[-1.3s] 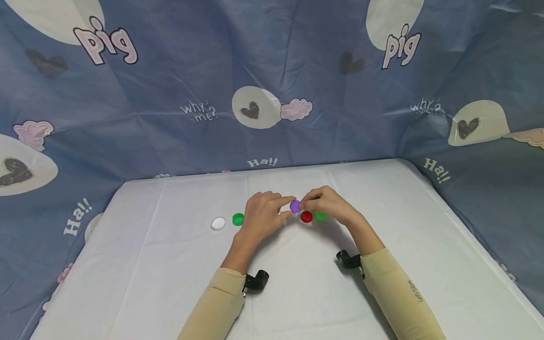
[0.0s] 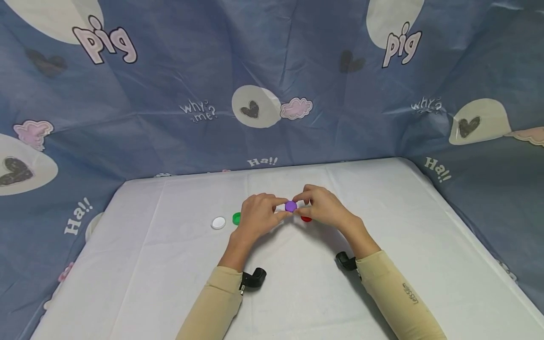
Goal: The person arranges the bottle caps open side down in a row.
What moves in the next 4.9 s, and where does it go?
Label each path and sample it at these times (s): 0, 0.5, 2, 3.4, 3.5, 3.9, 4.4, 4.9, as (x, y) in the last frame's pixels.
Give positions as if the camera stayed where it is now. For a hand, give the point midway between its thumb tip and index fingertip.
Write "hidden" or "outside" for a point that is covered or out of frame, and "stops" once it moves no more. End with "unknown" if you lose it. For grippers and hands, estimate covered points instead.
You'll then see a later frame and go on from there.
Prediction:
purple bottle cap: (291, 206) (290, 207) (292, 215) stops
left hand: (285, 208) (285, 208) (286, 216) (268, 216) (267, 216) (269, 217) (268, 212) (268, 208)
right hand: (289, 207) (288, 209) (290, 217) (275, 216) (275, 216) (276, 216) (273, 211) (273, 209)

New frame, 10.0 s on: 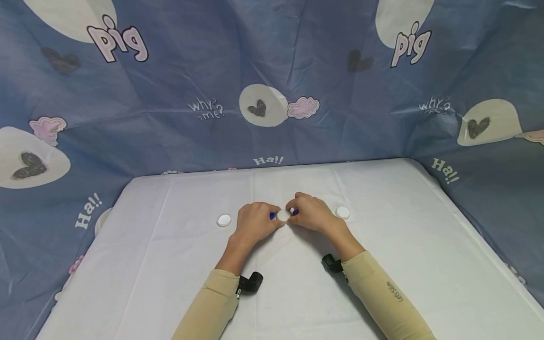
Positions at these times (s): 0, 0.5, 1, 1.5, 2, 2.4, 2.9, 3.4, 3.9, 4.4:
left hand: (277, 216) (277, 217) (276, 216) (271, 212) (262, 212) (260, 215) (262, 216) (259, 211) (259, 208) (258, 207)
right hand: (281, 217) (281, 217) (281, 216) (276, 215) (270, 214) (266, 215) (266, 217) (261, 211) stops

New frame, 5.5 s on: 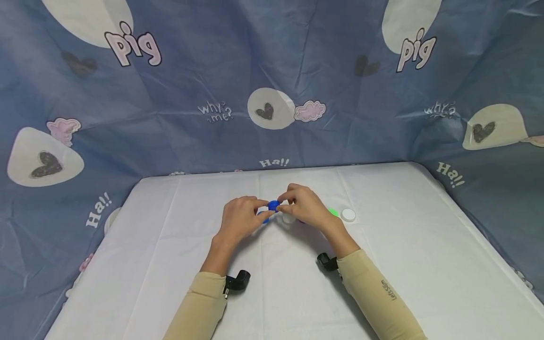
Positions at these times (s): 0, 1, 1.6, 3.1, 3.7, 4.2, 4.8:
dark blue bottle cap: (274, 205) (276, 209) (273, 209) (275, 218) stops
left hand: (266, 208) (270, 209) (267, 210) (269, 219) (268, 219) (258, 216) (256, 219)
right hand: (271, 206) (275, 208) (271, 209) (271, 220) (271, 220) (265, 218) (260, 220)

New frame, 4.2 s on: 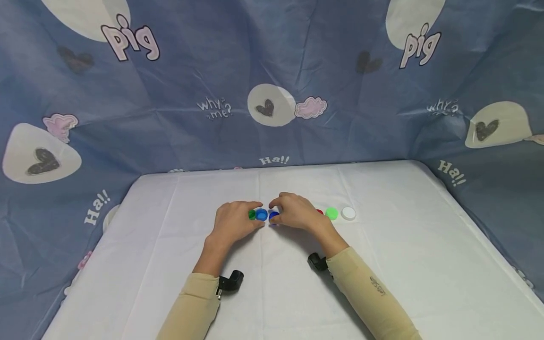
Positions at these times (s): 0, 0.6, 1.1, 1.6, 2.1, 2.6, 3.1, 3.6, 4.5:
light blue bottle cap: (262, 214) (262, 215) (261, 212) (261, 209) (262, 205) (262, 205) (259, 202) (261, 203) (265, 207)
left hand: (258, 215) (256, 217) (255, 214) (254, 210) (255, 207) (254, 205) (251, 205) (253, 206) (258, 207)
right hand: (264, 216) (259, 219) (258, 214) (256, 211) (258, 207) (258, 206) (258, 203) (259, 204) (263, 206)

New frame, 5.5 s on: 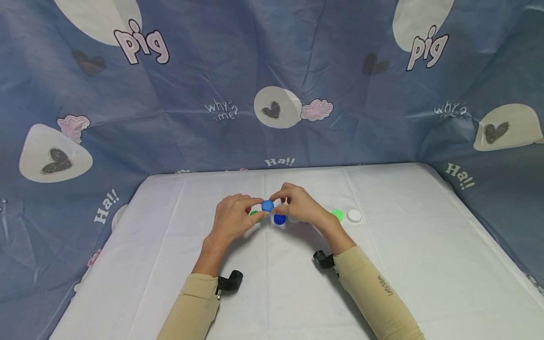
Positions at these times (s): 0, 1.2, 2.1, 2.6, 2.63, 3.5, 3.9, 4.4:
light blue bottle cap: (268, 206) (267, 210) (267, 218) stops
left hand: (261, 207) (261, 212) (261, 219) (261, 220) (261, 220) (255, 217) (248, 216) (247, 217)
right hand: (265, 207) (263, 212) (264, 219) (264, 220) (264, 220) (261, 217) (255, 217) (251, 220)

